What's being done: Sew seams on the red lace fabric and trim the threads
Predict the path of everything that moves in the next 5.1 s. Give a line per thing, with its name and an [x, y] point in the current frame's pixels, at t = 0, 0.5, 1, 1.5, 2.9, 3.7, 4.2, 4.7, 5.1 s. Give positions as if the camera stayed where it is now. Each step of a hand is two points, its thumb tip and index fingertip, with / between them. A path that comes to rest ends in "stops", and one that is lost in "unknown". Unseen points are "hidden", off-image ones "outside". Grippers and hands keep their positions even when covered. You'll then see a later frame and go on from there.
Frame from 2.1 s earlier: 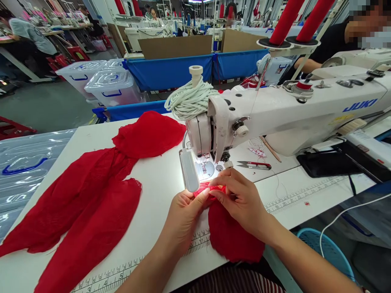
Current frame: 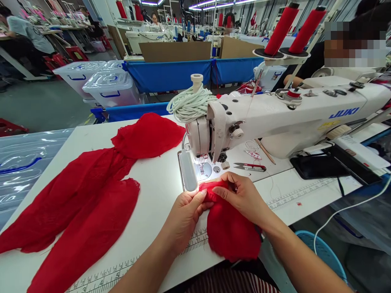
small red lace fabric piece: [231, 225] [230, 224] [235, 226] [224, 213] [217, 209] [214, 214] [226, 219] [218, 217] [219, 219]
left hand: [211, 188]/[219, 191] [216, 194]/[216, 200] [213, 196]/[209, 201] [210, 197]/[206, 203] [214, 192]/[218, 191] [209, 193]/[213, 198] [209, 188]/[213, 194] [204, 188]/[202, 193] [209, 189]/[212, 193]
right hand: [216, 185]/[219, 190] [219, 189]/[222, 197] [220, 201]/[223, 202] [225, 190]/[217, 186] [217, 188]/[215, 193] [223, 197]/[222, 205] [219, 190]/[218, 192] [221, 188]/[217, 196] [214, 189]/[213, 189]

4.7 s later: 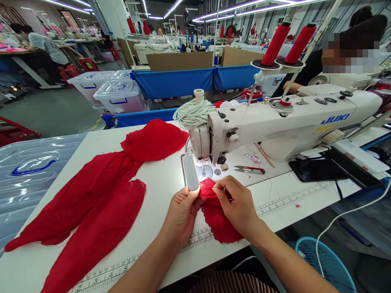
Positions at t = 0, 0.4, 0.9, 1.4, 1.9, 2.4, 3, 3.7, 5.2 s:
small red lace fabric piece: [218, 215] [219, 217] [220, 216] [220, 216] [220, 216] [224, 215] [226, 220] [221, 221] [220, 223]
left hand: [204, 188]/[203, 192] [209, 189]/[212, 193] [208, 187]/[211, 196] [204, 192]/[201, 196] [216, 196]/[215, 195] [209, 189]/[210, 202] [214, 191]/[219, 190] [209, 188]/[207, 190] [210, 188]/[212, 199]
right hand: [220, 188]/[217, 196] [214, 189]/[213, 189] [220, 186]/[215, 185] [216, 192]/[214, 193] [222, 186]/[219, 194] [222, 180]/[221, 179] [216, 184]/[216, 193] [215, 187]/[212, 191] [216, 186]/[215, 190]

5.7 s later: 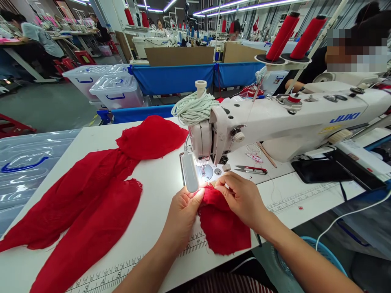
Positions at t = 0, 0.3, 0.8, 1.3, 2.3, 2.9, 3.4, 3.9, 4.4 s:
small red lace fabric piece: [222, 222] [217, 220] [214, 210] [215, 214] [214, 214] [225, 215] [222, 216] stops
left hand: [209, 188]/[212, 188] [207, 187]/[209, 187] [208, 189]/[205, 194] [212, 191]/[212, 191] stops
right hand: [220, 186]/[218, 191] [222, 195]/[216, 194] [215, 195]/[217, 192] [214, 186]/[210, 190] [214, 189]/[211, 189] [231, 178]/[229, 182] [222, 180]/[221, 186] [225, 181]/[224, 186] [223, 197]/[218, 198]

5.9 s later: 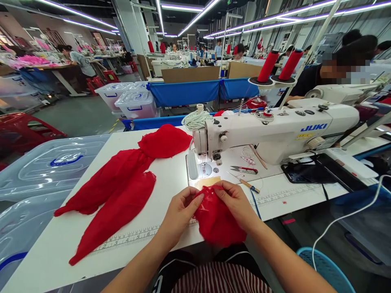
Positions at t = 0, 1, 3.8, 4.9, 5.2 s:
small red lace fabric piece: [219, 217] [218, 224] [202, 174] [208, 217] [199, 212]
left hand: [205, 194]/[204, 199] [205, 200]/[204, 202] [189, 174]/[195, 174] [204, 197]/[204, 193] [201, 184]/[199, 191]
right hand: [213, 188]/[211, 194] [208, 207]/[207, 202] [212, 181]/[210, 177] [208, 188]/[205, 190] [206, 181]/[210, 192]

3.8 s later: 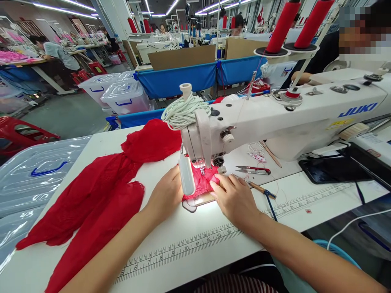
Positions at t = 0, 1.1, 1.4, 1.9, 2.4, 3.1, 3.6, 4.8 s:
small red lace fabric piece: [202, 182] [212, 251] [199, 247] [199, 253] [204, 255] [206, 240] [207, 229] [207, 229]
left hand: [184, 184]/[192, 183] [206, 218]/[205, 213] [200, 203]/[198, 211] [195, 206]/[196, 206] [204, 217]/[183, 225] [208, 205]/[203, 205] [207, 192]/[191, 205] [196, 199]/[205, 200]
right hand: [214, 190]/[212, 184] [210, 206]/[206, 210] [206, 199]/[213, 213] [204, 216]/[202, 213] [208, 218]/[218, 228] [208, 206]/[218, 215] [248, 166]/[244, 167] unknown

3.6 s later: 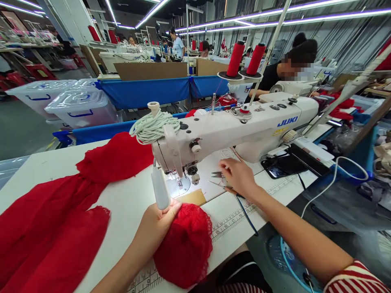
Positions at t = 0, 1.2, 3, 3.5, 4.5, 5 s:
small red lace fabric piece: [185, 243] [186, 244] [194, 250] stops
left hand: [184, 204]/[167, 221] [173, 214]/[182, 213] [173, 222]/[183, 224] [175, 220]/[184, 228] [175, 217]/[185, 221] [175, 216]/[184, 222]

